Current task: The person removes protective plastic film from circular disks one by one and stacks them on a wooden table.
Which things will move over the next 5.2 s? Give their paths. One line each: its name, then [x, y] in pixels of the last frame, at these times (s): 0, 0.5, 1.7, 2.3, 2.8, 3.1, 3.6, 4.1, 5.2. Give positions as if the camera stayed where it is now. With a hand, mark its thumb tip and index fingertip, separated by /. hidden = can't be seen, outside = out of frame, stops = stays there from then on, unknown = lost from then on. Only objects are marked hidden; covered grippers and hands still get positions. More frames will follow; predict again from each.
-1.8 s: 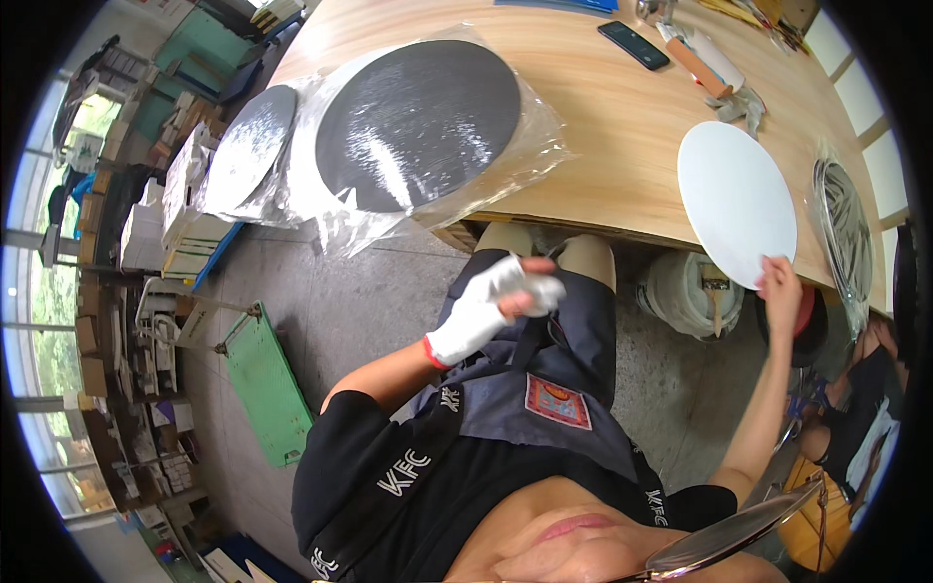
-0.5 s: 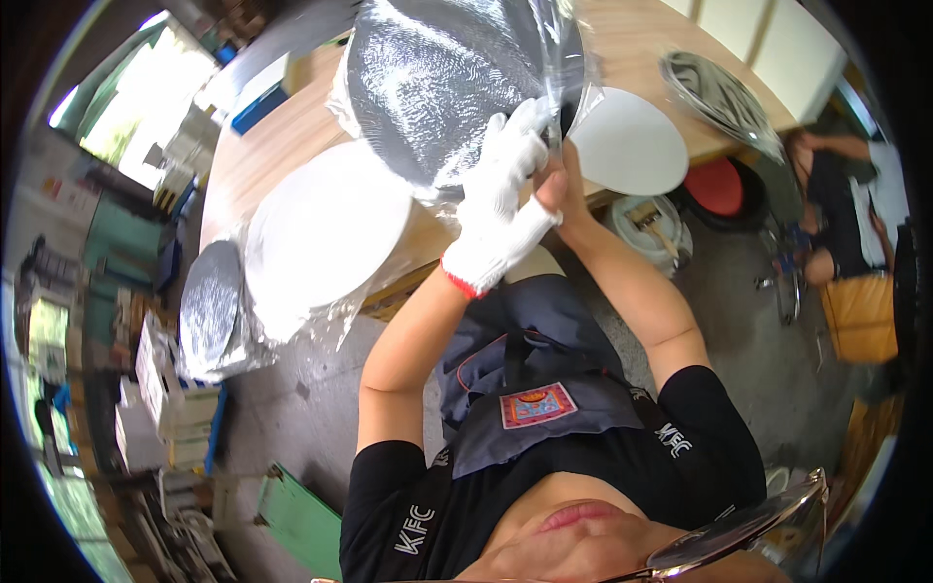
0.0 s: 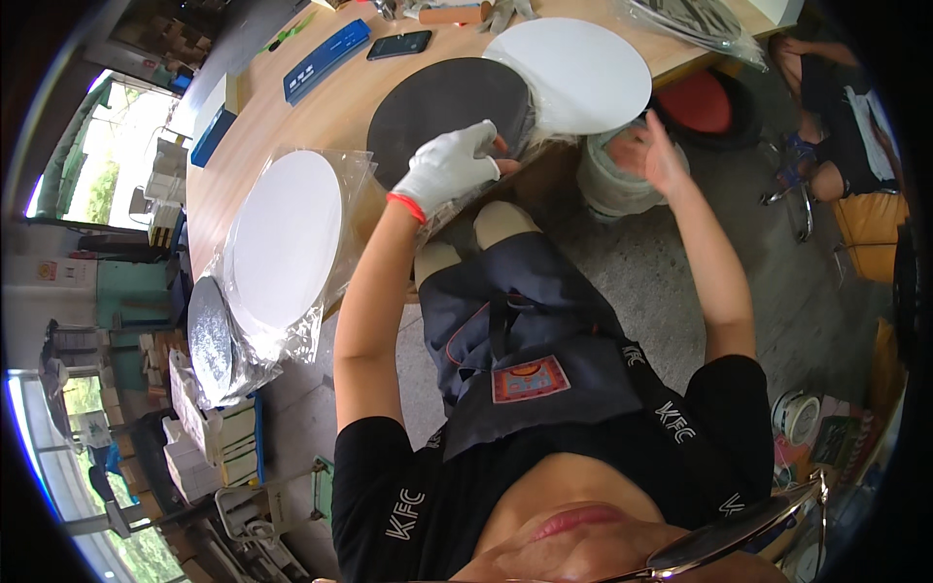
black disk in clear plastic sleeve: [448, 121] [461, 132] [457, 142] [449, 129] [438, 127] [437, 131] [443, 147] hidden [492, 125]
single white disk: [569, 74] [581, 75] [559, 274] [515, 233] [497, 211] [491, 204] [442, 139] [444, 143] hidden
left hand: [506, 165]/[495, 150] [449, 224]/[469, 186] [451, 208]/[450, 205] [440, 230]/[442, 229] [432, 243]/[441, 233] [442, 248]/[441, 246] [447, 254]/[441, 245] [523, 206]/[499, 142] [480, 224]/[471, 201]
right hand: [640, 116]/[622, 132] [648, 93]/[642, 87] [657, 285]/[647, 266] [574, 283]/[583, 255] [554, 262]/[559, 237] [534, 259]/[542, 237] [503, 185]/[497, 168] [575, 113]/[574, 129] [588, 143]/[592, 124]

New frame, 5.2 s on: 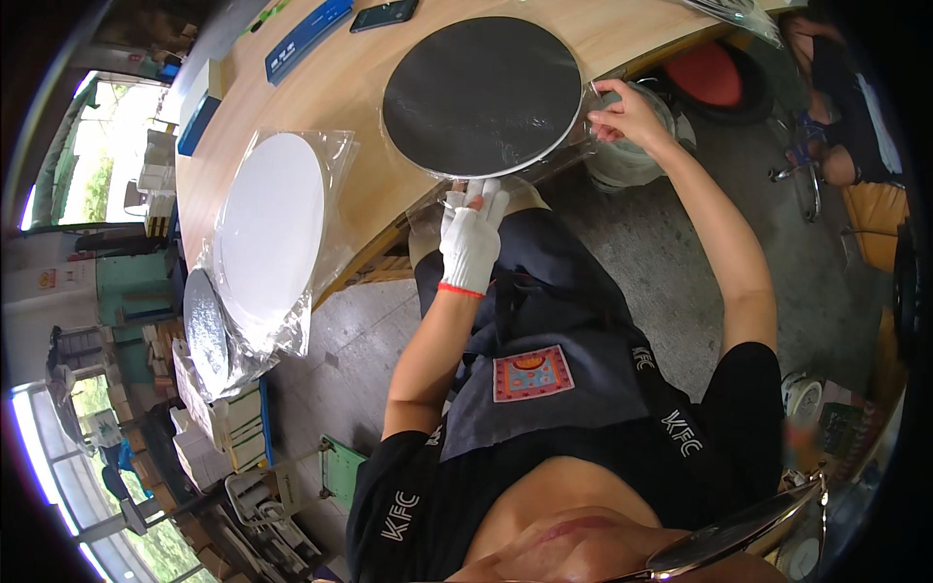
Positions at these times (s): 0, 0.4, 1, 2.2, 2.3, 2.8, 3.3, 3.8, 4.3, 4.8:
black disk in clear plastic sleeve: [483, 96] [471, 103] [454, 104] [461, 106] [464, 103] outside outside outside stops
left hand: [474, 202]/[463, 177] [457, 265]/[451, 252] [427, 236]/[430, 230] [509, 195]/[503, 144] [510, 189]/[500, 132] [453, 214]/[457, 183] [490, 250]/[498, 225] [390, 257]/[384, 227] [295, 209]/[286, 183] [302, 205]/[289, 176]
right hand: [588, 112]/[593, 92] [525, 178]/[507, 153] [536, 194]/[497, 140] [541, 164]/[532, 167] [507, 168]/[497, 177] outside outside/[703, 1] [563, 29]/[557, 29] [334, 124]/[351, 115] [335, 126]/[327, 108]

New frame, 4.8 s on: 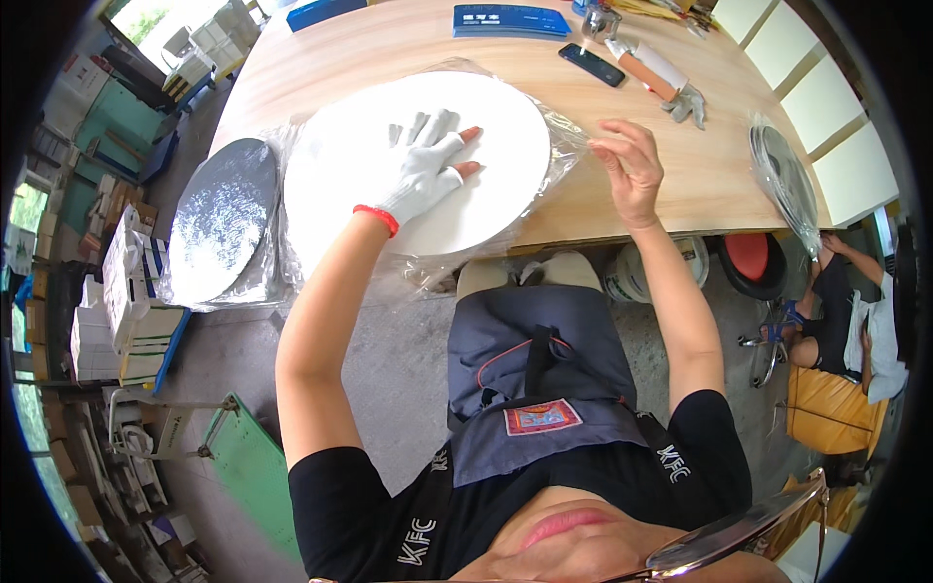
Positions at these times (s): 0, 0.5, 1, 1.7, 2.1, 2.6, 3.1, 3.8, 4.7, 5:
left hand: [474, 166]/[471, 130] [478, 170]/[477, 131] [469, 166]/[469, 129] [463, 165]/[465, 130] [462, 166]/[466, 129] [473, 165]/[476, 126] [473, 162]/[473, 124] [500, 255]/[514, 212] [465, 244]/[469, 215] [464, 245]/[465, 209]
right hand: [595, 141]/[605, 125] [537, 174]/[544, 151] [534, 152]/[550, 143] [562, 146]/[567, 139] [567, 178]/[575, 138] [530, 248]/[523, 232] [466, 279]/[463, 275] [514, 254]/[516, 249] [495, 221]/[489, 201] [490, 209]/[489, 199]

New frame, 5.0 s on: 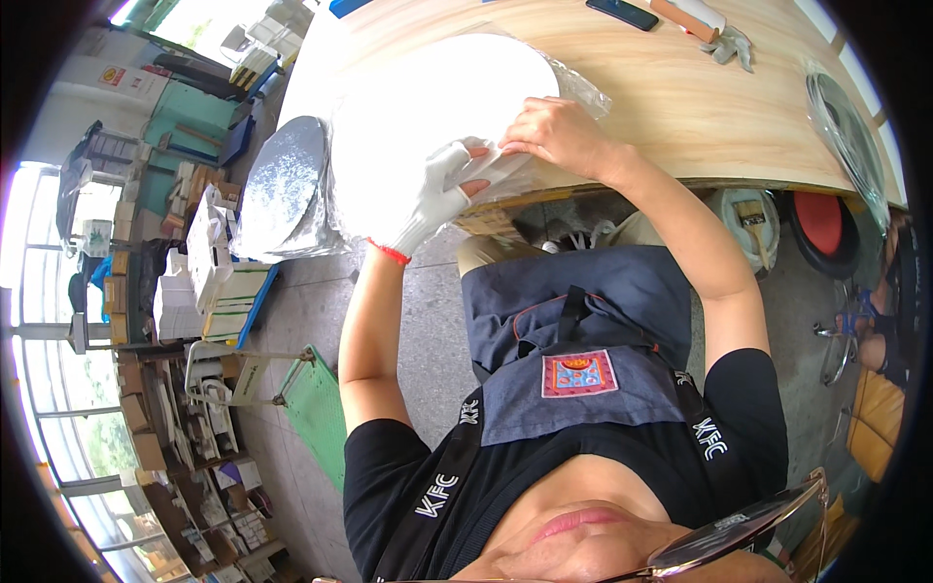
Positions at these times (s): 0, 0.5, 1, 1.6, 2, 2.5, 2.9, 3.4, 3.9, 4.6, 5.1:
stack of white disks: [449, 117] [451, 114] [462, 114] [479, 122] [465, 107] [460, 102] stops
left hand: [483, 187]/[482, 154] [473, 179]/[476, 152] [540, 246]/[544, 191] [517, 277]/[529, 240] [495, 198]/[496, 168] [470, 176]/[479, 154] [481, 186]/[487, 160] [470, 168]/[474, 148] [488, 190]/[488, 154] [474, 180]/[482, 157] [485, 195]/[490, 155]
right hand: [507, 153]/[509, 144] [504, 148]/[511, 139] [517, 154]/[519, 146] [528, 185]/[538, 171] [528, 150]/[537, 141] [531, 170]/[527, 141] [523, 160]/[530, 146] [522, 163]/[522, 144] [513, 156]/[526, 145] [515, 157]/[521, 142] [521, 158]/[531, 146]

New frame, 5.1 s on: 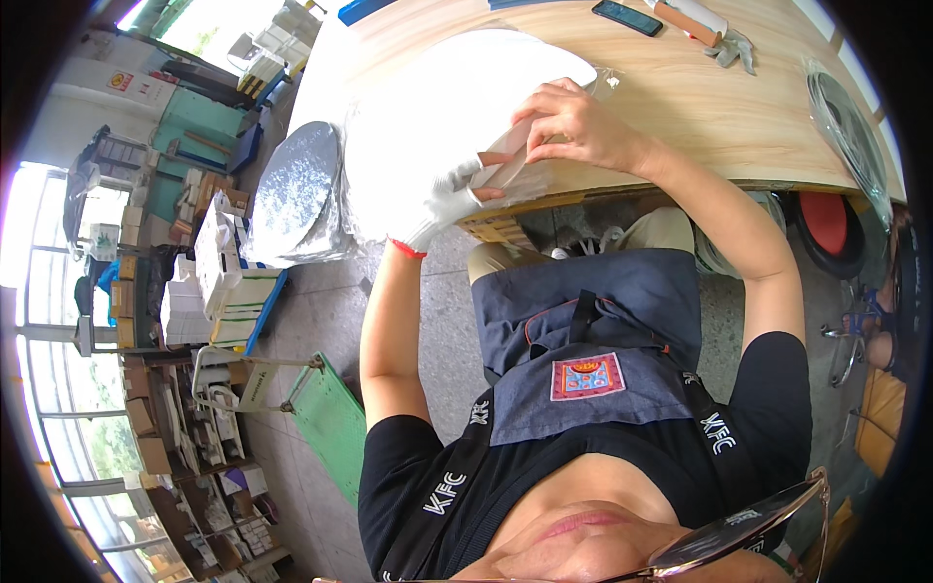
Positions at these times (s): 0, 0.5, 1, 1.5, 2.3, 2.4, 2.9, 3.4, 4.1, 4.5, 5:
stack of white disks: [466, 105] [469, 103] [490, 101] [476, 100] [458, 101] [458, 102] [461, 98] [462, 100] [461, 99] stops
left hand: [498, 200]/[502, 160] [496, 188]/[502, 153] [482, 179]/[489, 157] [477, 172]/[485, 148] [497, 183]/[499, 154] [495, 181]/[497, 153] [477, 169]/[494, 146] [492, 182]/[499, 159] [478, 178]/[493, 165] [483, 174]/[493, 148] [479, 166]/[489, 140]
right hand: [534, 162]/[543, 151] [545, 170]/[539, 152] [527, 164]/[533, 146] [549, 187]/[541, 168] [528, 153]/[528, 142] [531, 150]/[529, 137] [545, 172]/[539, 150] [536, 147]/[544, 140] [536, 151]/[544, 140] [535, 150]/[539, 145] [527, 142]/[531, 131]

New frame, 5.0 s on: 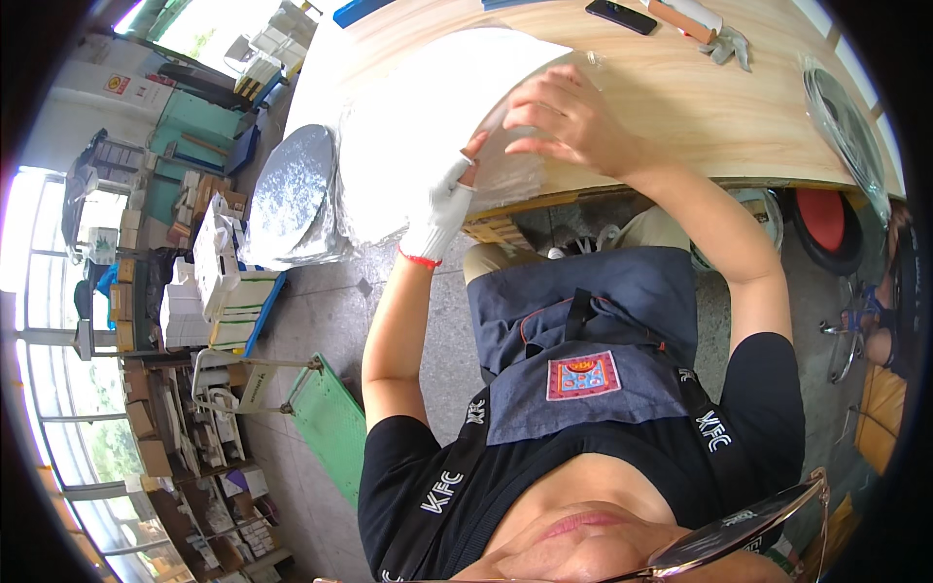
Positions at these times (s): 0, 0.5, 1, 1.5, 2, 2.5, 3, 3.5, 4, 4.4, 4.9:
stack of white disks: [448, 98] [454, 91] [451, 90] [470, 100] [464, 97] [466, 98] [465, 99] [482, 109] [531, 166] [533, 177] [715, 202]
white disk: hidden hidden hidden hidden hidden hidden hidden hidden hidden [510, 156] [506, 127]
left hand: [473, 166]/[483, 140] [454, 170]/[485, 124] [440, 150]/[475, 114] [459, 171]/[491, 146] [458, 171]/[492, 142] [467, 168]/[493, 141] [472, 167]/[488, 141] [556, 259]/[559, 225] [525, 179]/[545, 168] [534, 184]/[553, 172] [515, 185]/[528, 177]
right hand: [520, 143]/[523, 131] [516, 143]/[509, 131] [511, 137]/[512, 129] [522, 153]/[526, 146] [535, 158]/[532, 153] [527, 156]/[530, 147] [516, 149]/[522, 137] [542, 141]/[527, 137] [580, 252]/[577, 245] [630, 203]/[616, 201] [812, 260]/[803, 234]

